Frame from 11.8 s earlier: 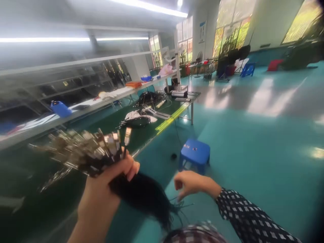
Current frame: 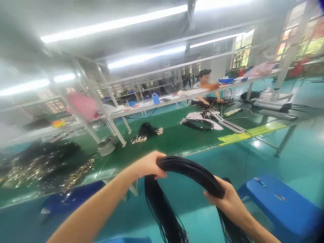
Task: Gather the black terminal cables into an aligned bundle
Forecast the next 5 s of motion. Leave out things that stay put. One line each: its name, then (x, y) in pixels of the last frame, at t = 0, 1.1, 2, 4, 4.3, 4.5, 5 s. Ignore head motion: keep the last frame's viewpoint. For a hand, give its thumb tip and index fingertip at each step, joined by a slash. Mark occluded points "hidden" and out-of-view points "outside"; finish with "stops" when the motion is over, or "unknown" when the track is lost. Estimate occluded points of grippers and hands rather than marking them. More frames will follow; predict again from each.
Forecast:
black cable bundle with silver terminals: (180, 165) (160, 120) (151, 138) (147, 138) (144, 136) (137, 130) (156, 136)
left hand: (166, 178)/(167, 171) (146, 154)/(148, 154) (135, 161)/(134, 164) (135, 160)/(135, 162) (129, 155)/(130, 156) (129, 142)/(128, 142) (149, 153)/(154, 148)
right hand: (205, 192)/(207, 191) (172, 122)/(173, 121) (164, 148)/(168, 143) (158, 151)/(159, 148) (155, 148)/(155, 148) (151, 147)/(152, 147) (151, 154)/(153, 153)

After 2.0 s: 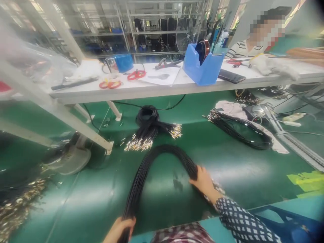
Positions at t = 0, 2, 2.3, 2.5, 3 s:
black cable bundle with silver terminals: (165, 149) (158, 151) (154, 152) (142, 145) (179, 155)
left hand: (136, 220)/(135, 222) (136, 217)/(135, 217) (123, 215)/(124, 211) (121, 197)/(120, 193) (171, 207)/(178, 187)
right hand: (193, 180)/(197, 167) (182, 188)/(182, 177) (181, 189)/(181, 188) (174, 191)/(178, 193) (176, 211)/(180, 212)

